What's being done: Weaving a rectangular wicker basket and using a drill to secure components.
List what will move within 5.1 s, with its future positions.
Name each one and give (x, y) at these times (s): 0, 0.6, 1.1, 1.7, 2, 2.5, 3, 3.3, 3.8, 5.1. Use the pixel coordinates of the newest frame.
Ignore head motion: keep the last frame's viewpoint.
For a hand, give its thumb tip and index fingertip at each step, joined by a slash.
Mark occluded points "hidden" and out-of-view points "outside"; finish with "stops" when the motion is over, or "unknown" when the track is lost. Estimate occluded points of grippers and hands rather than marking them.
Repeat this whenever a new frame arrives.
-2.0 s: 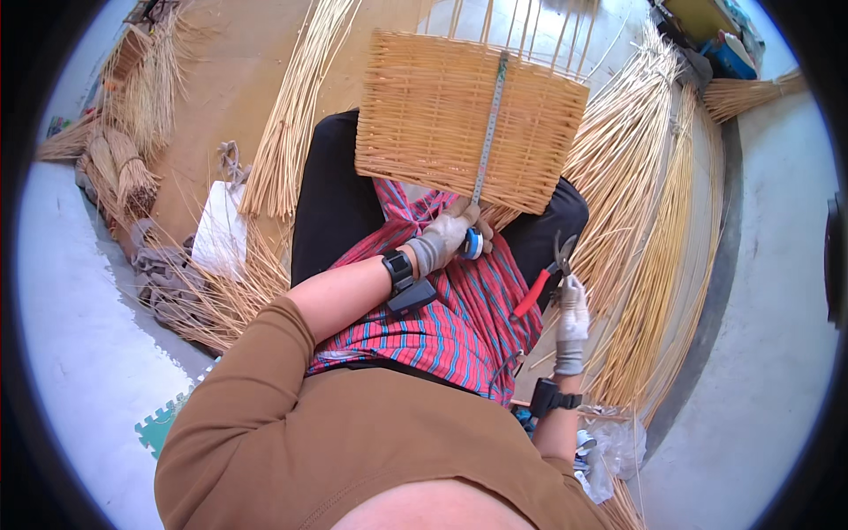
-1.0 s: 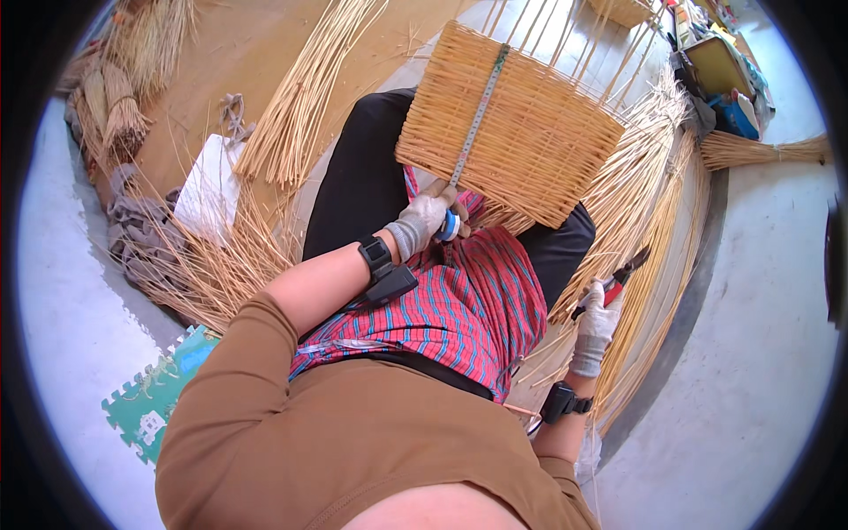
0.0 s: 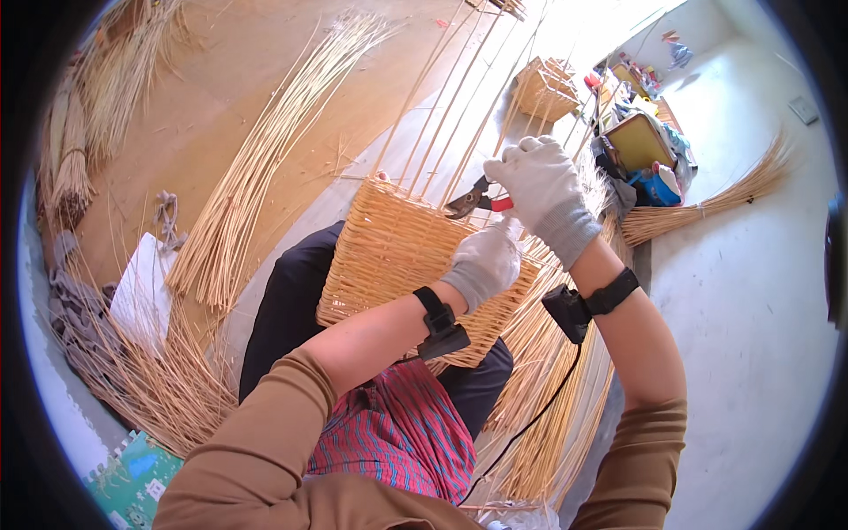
rectangular wicker basket: (417, 265) (417, 263) (432, 279) (432, 279) (432, 279) (432, 279) (432, 279) (432, 279) (432, 279) (417, 272)
blue and white tape measure: hidden hidden hidden hidden hidden (451, 318) (556, 265) (550, 266) (544, 259) (351, 372)
red-handled pruning shears: (478, 201) (503, 212) (569, 237) (507, 395) (510, 390) (510, 390) (510, 390) (510, 390) (510, 390) hidden
left hand: (517, 250)/(512, 239) (513, 269)/(514, 255) (443, 292)/(441, 288) (442, 354)/(448, 342) (476, 350)/(496, 339) (421, 304)/(417, 308) (361, 170)/(346, 179) (358, 167)/(343, 175) (353, 167)/(337, 174) (367, 301)/(379, 313)
right hand: (508, 191)/(503, 178) (530, 205)/(525, 186) (556, 258)/(565, 261) (521, 359)/(538, 359) (486, 363)/(467, 330) (461, 339)/(477, 295) (553, 263)/(561, 266) (547, 264)/(553, 264) (545, 259)/(549, 261) (430, 262)/(426, 246)

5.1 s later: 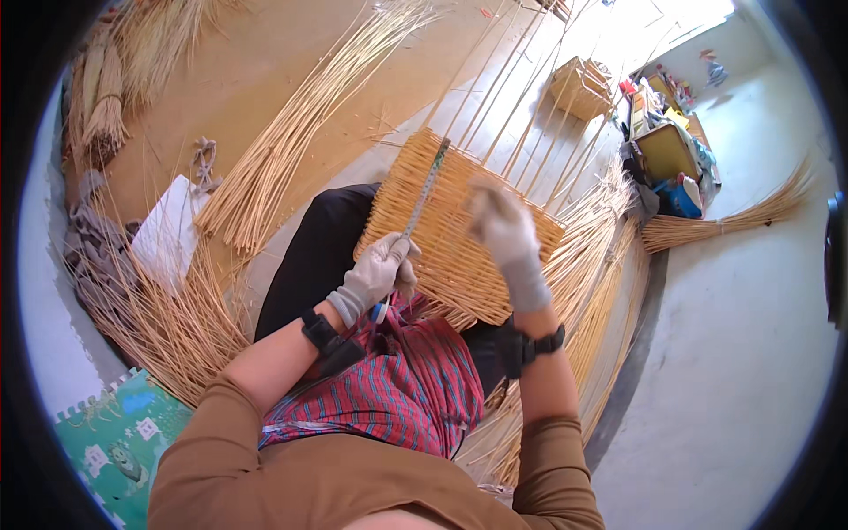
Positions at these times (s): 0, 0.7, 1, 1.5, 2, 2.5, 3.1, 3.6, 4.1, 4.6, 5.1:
blue and white tape measure: (379, 311) (408, 307) (406, 303) (381, 328) (383, 328) (385, 327) (403, 333) (405, 334) (408, 332) (427, 340) (430, 340)
left hand: (405, 242)/(415, 257) (429, 245)/(434, 255) (426, 240)/(435, 254) (391, 276)/(401, 281) (396, 278)/(405, 285) (397, 278)/(406, 285) (413, 287)/(423, 295) (416, 288)/(426, 297) (418, 290)/(428, 296) (441, 300)/(449, 308) (441, 300)/(450, 306)
right hand: (473, 206)/(469, 194) (470, 137)/(462, 137) (466, 135)/(458, 137) (464, 133)/(453, 133) (469, 134)/(457, 133) (469, 132)/(459, 129) (475, 141)/(483, 146) (485, 147)/(495, 150) (480, 147)/(484, 145) (505, 167)/(510, 168) (501, 166)/(507, 164)

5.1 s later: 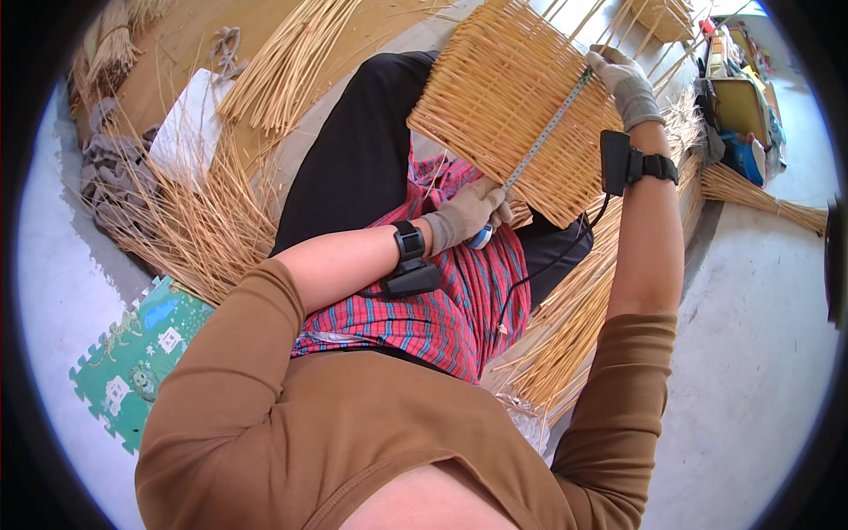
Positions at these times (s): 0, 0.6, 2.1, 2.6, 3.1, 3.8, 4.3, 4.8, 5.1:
rectangular wicker basket: (514, 109) (519, 110) (536, 118) (572, 105) (556, 142) (535, 126) (535, 126) (530, 135) (539, 136)
blue and white tape measure: (481, 236) (494, 244) hidden hidden hidden hidden (482, 332) stops
left hand: (501, 190)/(510, 200) (515, 202)/(523, 210) (518, 20)/(511, 5) (633, 218)/(657, 181) (575, 192)/(598, 129) (517, 238)/(534, 208) (313, 128)/(317, 127) (266, 221)/(267, 224) (268, 224)/(270, 225)
right hand: (586, 53)/(590, 54) (605, 74)/(612, 75) (481, 183)/(453, 177) (535, 211)/(516, 190) (516, 246)/(542, 219) (453, 297)/(481, 214) (484, 323)/(486, 299) (531, 237)/(532, 239) (538, 233)/(543, 247)

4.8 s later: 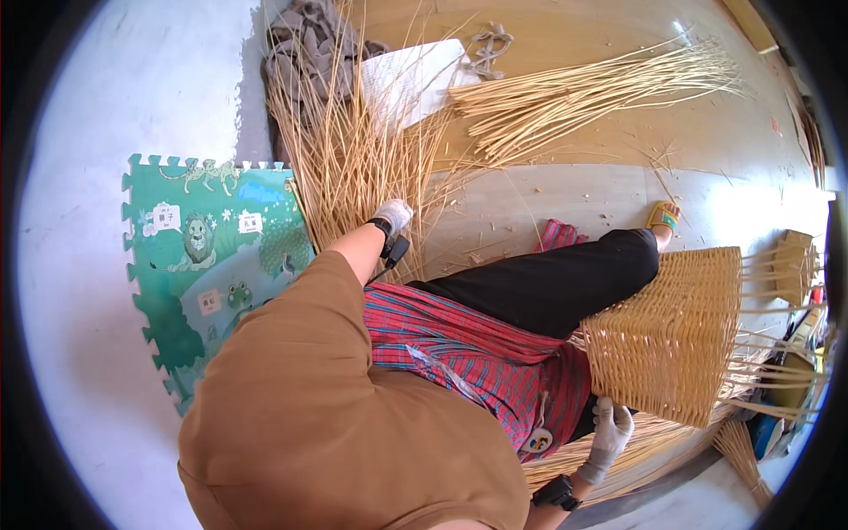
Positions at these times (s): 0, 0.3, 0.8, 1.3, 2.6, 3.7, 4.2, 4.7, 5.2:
rectangular wicker basket: (662, 335) (666, 339) (666, 338) (698, 339) (692, 357) (692, 360) (697, 368) (701, 378) (703, 367)
single thin wicker strand: hidden hidden (377, 158) (594, 122) (764, 362) (757, 378) (735, 410) (692, 448) (701, 433)
left hand: (411, 209)/(409, 212) (412, 214)/(412, 215) (387, 186)/(388, 181) (583, 189)/(584, 179) (700, 358)/(724, 333) (710, 356)/(728, 352) (711, 346)/(728, 354) (692, 379)/(715, 395) (687, 406)/(715, 407)
right hand: (605, 399)/(603, 400) (611, 400)/(603, 410) (608, 402)/(602, 413) (608, 411)/(605, 395) (755, 361)/(757, 355) (738, 390)/(751, 377) (746, 433)/(765, 441) (693, 426)/(697, 418) (700, 416)/(703, 408)

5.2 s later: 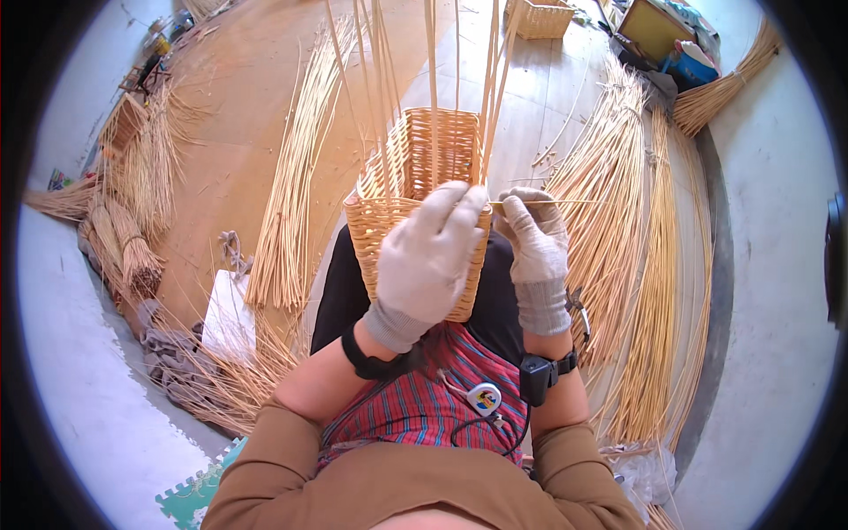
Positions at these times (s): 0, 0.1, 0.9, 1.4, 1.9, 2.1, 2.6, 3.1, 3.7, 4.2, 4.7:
rectangular wicker basket: (417, 212) (415, 212) (427, 209) (446, 208) (438, 204) (437, 234) stops
blue and white tape measure: (484, 397) (484, 397) (484, 397) (484, 397) (484, 397) (484, 397) (479, 381) (472, 349) (566, 177) (569, 184) (570, 183)
single thin wicker strand: (543, 201) (523, 202) (489, 156) (485, 176) (495, 170) hidden hidden hidden hidden hidden hidden
left hand: (470, 233)/(476, 193) (482, 235)/(482, 193) (466, 192)/(452, 177) (483, 236)/(472, 198) (484, 235)/(471, 193) (449, 263)/(447, 231) (477, 357)/(481, 345) (474, 355)/(472, 339) (376, 152)/(373, 166) (386, 162)/(375, 179) (385, 161)/(377, 177)
right hand: (526, 201)/(522, 193) (561, 205)/(549, 193) (493, 150)/(497, 148) (483, 158)/(488, 156) (506, 215)/(505, 180) (509, 354)/(504, 335) (462, 393)/(472, 369) (448, 373)/(468, 312) (561, 175)/(585, 180) (561, 180)/(582, 187) (566, 182)/(578, 188)

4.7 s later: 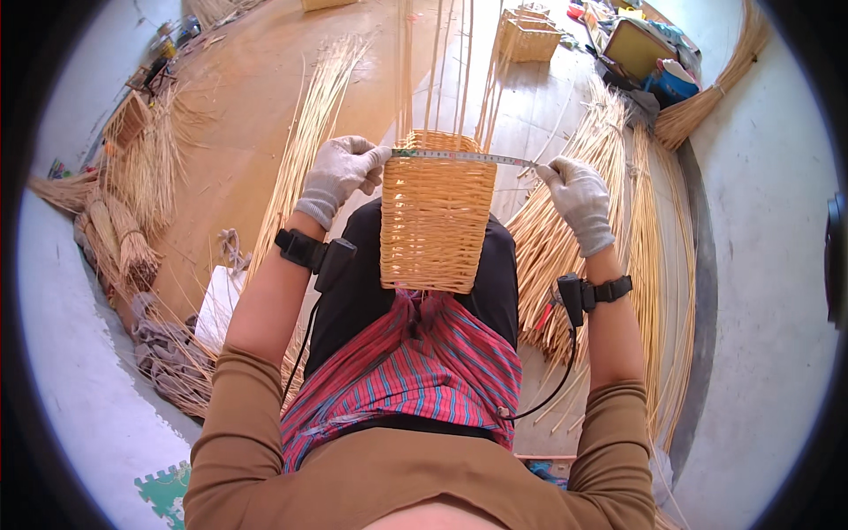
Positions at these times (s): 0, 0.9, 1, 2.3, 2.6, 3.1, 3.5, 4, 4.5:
rectangular wicker basket: (437, 215) (434, 198) (434, 194) (390, 197) (438, 203) (439, 203) (439, 203) (441, 201) (449, 213)
blue and white tape measure: (543, 168) (448, 306) (445, 302) (443, 308) (446, 328) (422, 323) stops
left hand: (390, 147)/(382, 163) (407, 146)/(415, 122) (407, 138)/(415, 115) (454, 143)/(439, 122) (380, 151)/(371, 123) (380, 145)/(380, 134) (383, 137)/(379, 124) (379, 144)/(370, 131) (364, 187)/(359, 173)
right hand: (540, 169)/(552, 176) (444, 268)/(437, 282) (438, 269)/(432, 285) (448, 283)/(436, 289) (447, 303)/(436, 307) (414, 290)/(409, 309) (420, 281)/(413, 300) (420, 286)/(414, 303) (432, 295)/(420, 297)

